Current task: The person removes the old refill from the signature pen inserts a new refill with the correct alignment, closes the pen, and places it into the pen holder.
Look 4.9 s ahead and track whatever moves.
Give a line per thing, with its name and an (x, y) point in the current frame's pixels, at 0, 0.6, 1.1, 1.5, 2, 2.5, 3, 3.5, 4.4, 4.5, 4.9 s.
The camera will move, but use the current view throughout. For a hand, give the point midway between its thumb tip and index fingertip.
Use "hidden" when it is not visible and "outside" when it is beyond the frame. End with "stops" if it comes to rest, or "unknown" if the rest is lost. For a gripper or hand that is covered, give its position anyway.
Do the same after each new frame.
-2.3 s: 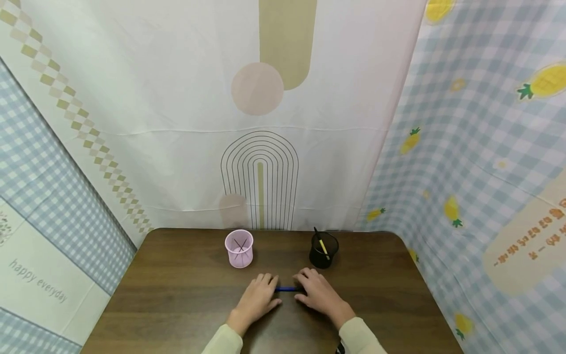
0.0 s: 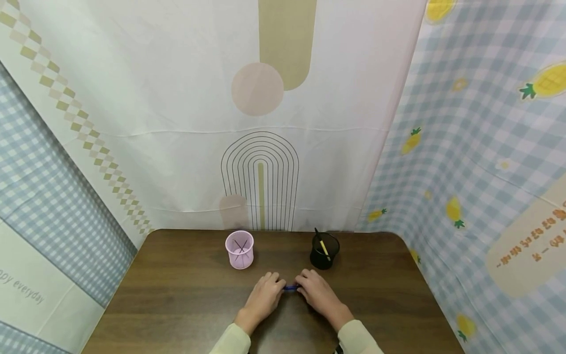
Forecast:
blue pen barrel: (287, 287) (288, 281) (288, 276) (289, 273) (290, 270) stops
left hand: (285, 288) (285, 281) (284, 276) (286, 273) (288, 269) stops
right hand: (298, 287) (299, 281) (299, 277) (301, 274) (304, 270) (307, 266) (309, 264) (309, 263) (311, 268) stops

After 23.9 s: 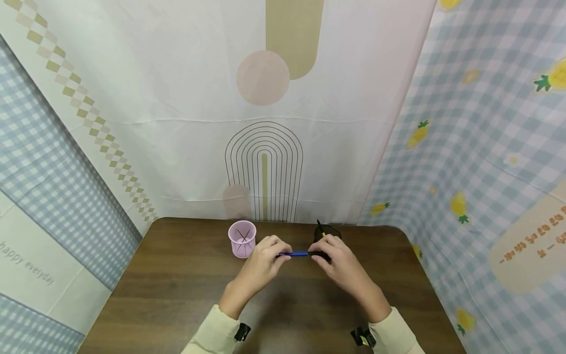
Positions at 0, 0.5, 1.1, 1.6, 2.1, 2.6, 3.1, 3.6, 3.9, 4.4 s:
blue pen barrel: (293, 254) (294, 254) (293, 254) (291, 254) (289, 254) (286, 255) (283, 255) (283, 260) (285, 266) (288, 278)
left hand: (294, 255) (294, 256) (294, 255) (292, 256) (289, 255) (286, 256) (283, 257) (284, 261) (287, 267) (290, 278)
right hand: (312, 256) (312, 255) (312, 255) (313, 254) (315, 255) (318, 256) (321, 257) stops

